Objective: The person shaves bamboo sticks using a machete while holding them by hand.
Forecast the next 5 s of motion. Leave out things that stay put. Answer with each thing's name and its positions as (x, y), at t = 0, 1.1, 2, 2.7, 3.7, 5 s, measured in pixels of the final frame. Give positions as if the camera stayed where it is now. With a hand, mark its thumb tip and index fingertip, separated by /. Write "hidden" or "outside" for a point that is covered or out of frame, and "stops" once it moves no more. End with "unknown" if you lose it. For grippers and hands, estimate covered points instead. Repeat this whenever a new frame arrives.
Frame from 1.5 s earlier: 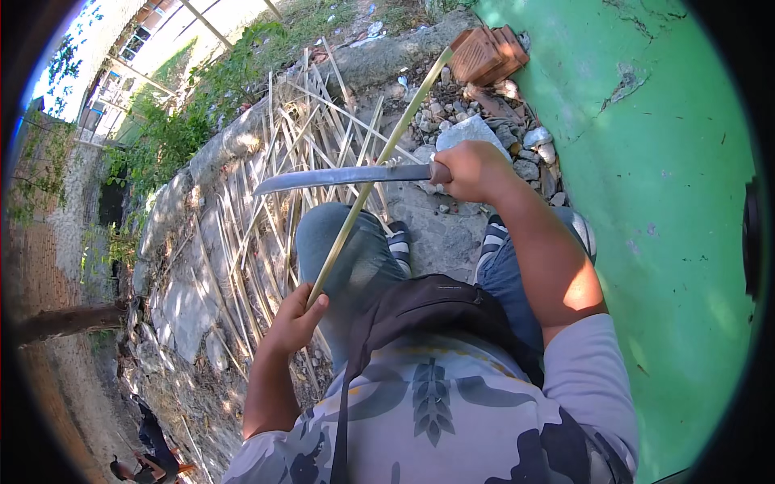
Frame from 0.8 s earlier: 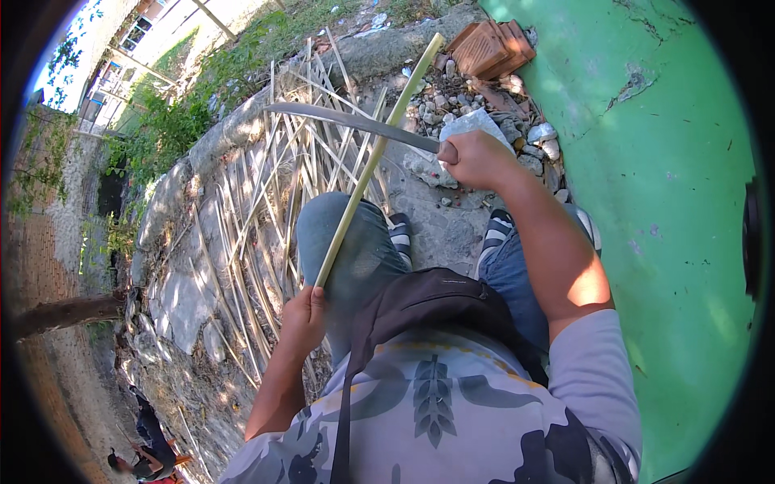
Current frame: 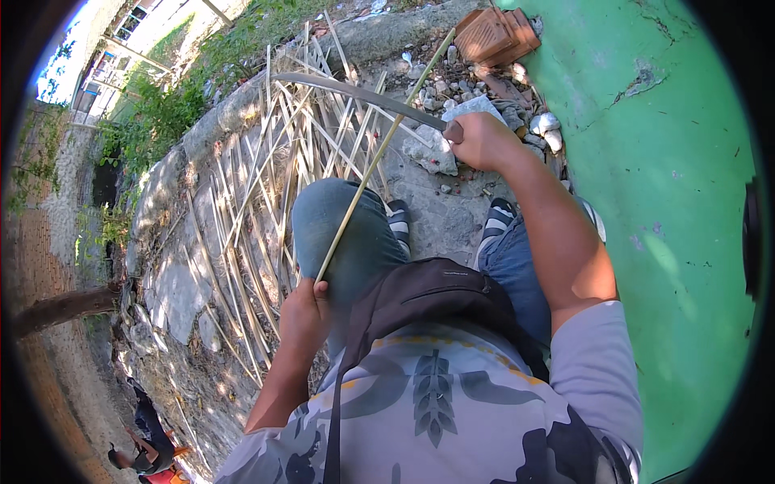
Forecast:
machete with wooden handle: (375, 99) (340, 156) (348, 148) (365, 107) (389, 95) (369, 105)
right hand: (452, 143)/(452, 138) (434, 165)/(433, 160) (441, 161)/(438, 158) (450, 146)/(451, 142) (467, 134)/(462, 131) (456, 146)/(444, 142)

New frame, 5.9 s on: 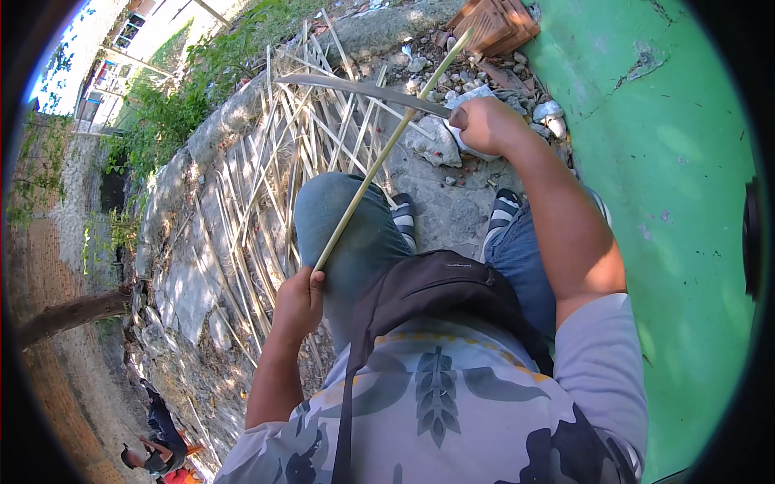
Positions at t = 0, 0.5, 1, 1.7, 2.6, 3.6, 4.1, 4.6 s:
machete with wooden handle: (375, 92) (373, 88) (379, 83) (358, 114) (369, 103) (396, 79) (406, 71) (415, 59)
long bamboo strip: (381, 159) (380, 154) (376, 161) (380, 152) (382, 152) (388, 143) stops
right hand: (463, 133)/(457, 129) (458, 120)/(461, 120) (461, 122)/(456, 119) (453, 121)/(460, 123) (467, 123)/(466, 116) (493, 106)/(496, 100) (502, 99)/(506, 92) (507, 91)/(514, 85)

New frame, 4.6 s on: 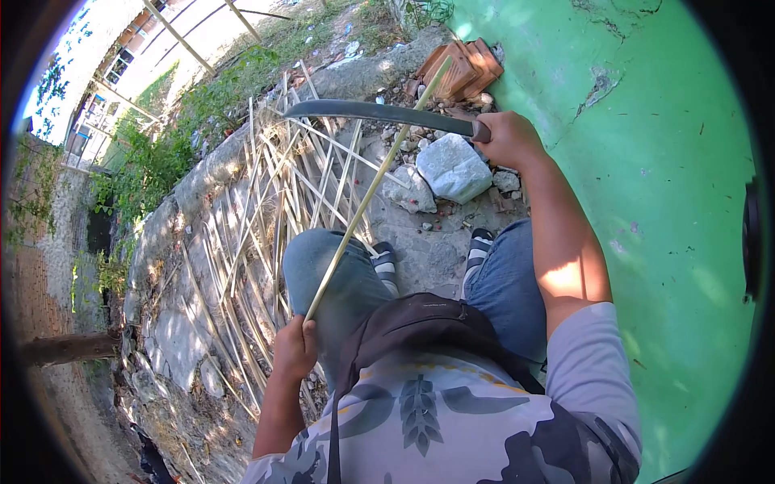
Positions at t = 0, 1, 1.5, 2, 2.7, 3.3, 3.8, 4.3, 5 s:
machete with wooden handle: (391, 114) (409, 89) (448, 34) (311, 170) (330, 134) (345, 90) (321, 108) (321, 190) (313, 201)
long bamboo strip: (372, 191) (368, 192) (329, 156) (351, 197) (355, 204) (364, 203) (369, 189) (346, 174) (357, 188)
left hand: (311, 319)/(307, 329) (309, 317)/(306, 327) (288, 289)/(308, 310) (323, 239)/(335, 271) (330, 240)/(338, 274) (330, 246)/(338, 280) (339, 268)/(349, 276) (334, 255)/(329, 269) (338, 254)/(333, 267)
right hand: (476, 137)/(482, 131) (479, 136)/(485, 129) (455, 113)/(465, 114) (405, 177)/(408, 166) (411, 178)/(418, 171) (410, 163)/(420, 157) (397, 183)/(406, 169) (413, 191)/(417, 185) (407, 199)/(406, 192)

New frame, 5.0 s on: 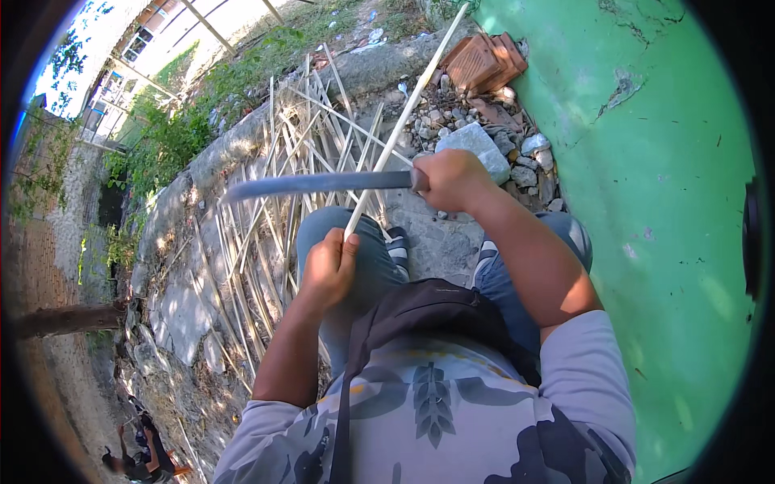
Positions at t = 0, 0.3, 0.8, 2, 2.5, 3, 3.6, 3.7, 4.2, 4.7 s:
machete with wooden handle: (332, 181) (328, 175) (330, 180) (335, 166) (342, 164) (352, 135) (351, 148) (353, 158) (358, 154) (365, 136)
long bamboo strip: (377, 171) (370, 192) (364, 192) (368, 190) (368, 189) (378, 178) (377, 175) (376, 179) (386, 175) (396, 175)
right hand: (425, 185)/(425, 179) (424, 178)/(430, 175) (426, 178)/(429, 173) (430, 177)/(437, 170) (438, 171)/(441, 164) (444, 166)/(450, 160) (450, 161)/(455, 154) (452, 157)/(462, 153) (457, 154)/(458, 150) (464, 151)/(468, 145)

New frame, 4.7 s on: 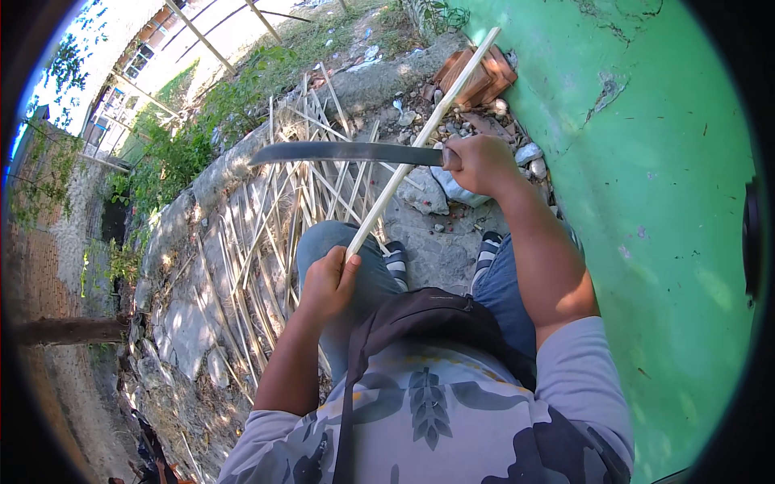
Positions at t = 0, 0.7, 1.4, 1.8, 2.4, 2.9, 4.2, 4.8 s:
machete with wooden handle: (361, 151) (423, 46) (346, 156) (355, 132) (353, 144) (386, 91) (353, 156) (374, 130)
long bamboo strip: (391, 188) (395, 165) (377, 182) (368, 186) (364, 182) (366, 193) (363, 196) (363, 188)
left hand: (358, 256)/(345, 266) (340, 271)/(331, 280) (311, 316)/(306, 319) (308, 322)/(307, 325) (301, 329)/(301, 331) (293, 338)/(290, 342) (299, 340)/(298, 345) (292, 338)/(293, 343)
right hand: (456, 163)/(459, 157) (479, 133)/(493, 135) (444, 162)/(454, 160) (446, 159)/(458, 156) (453, 151)/(461, 148) (462, 145)/(471, 143) (454, 156)/(459, 151) (472, 143)/(477, 137)

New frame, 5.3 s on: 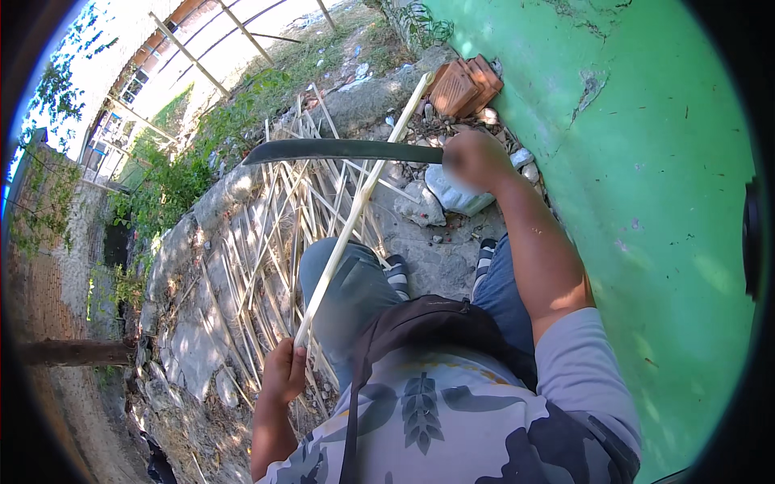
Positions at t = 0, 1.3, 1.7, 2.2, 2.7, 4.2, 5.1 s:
machete with wooden handle: (358, 149) (391, 58) (336, 177) (331, 202) (335, 219) (354, 147) (371, 118)
long bamboo strip: (361, 203) (356, 159) (362, 195) (365, 214) (373, 189) (378, 196) (385, 187)
left hand: (300, 346)/(299, 353) (320, 298)/(318, 305) (337, 250)/(337, 261) (347, 255)/(349, 264) (346, 263)/(348, 272) (351, 270)/(349, 275) (351, 272)/(350, 281)
right hand: (450, 160)/(453, 153) (444, 143)/(458, 139) (431, 175)/(436, 170) (422, 187)/(426, 179) (425, 193)/(431, 181) (434, 183)/(439, 176) (441, 167)/(449, 160)

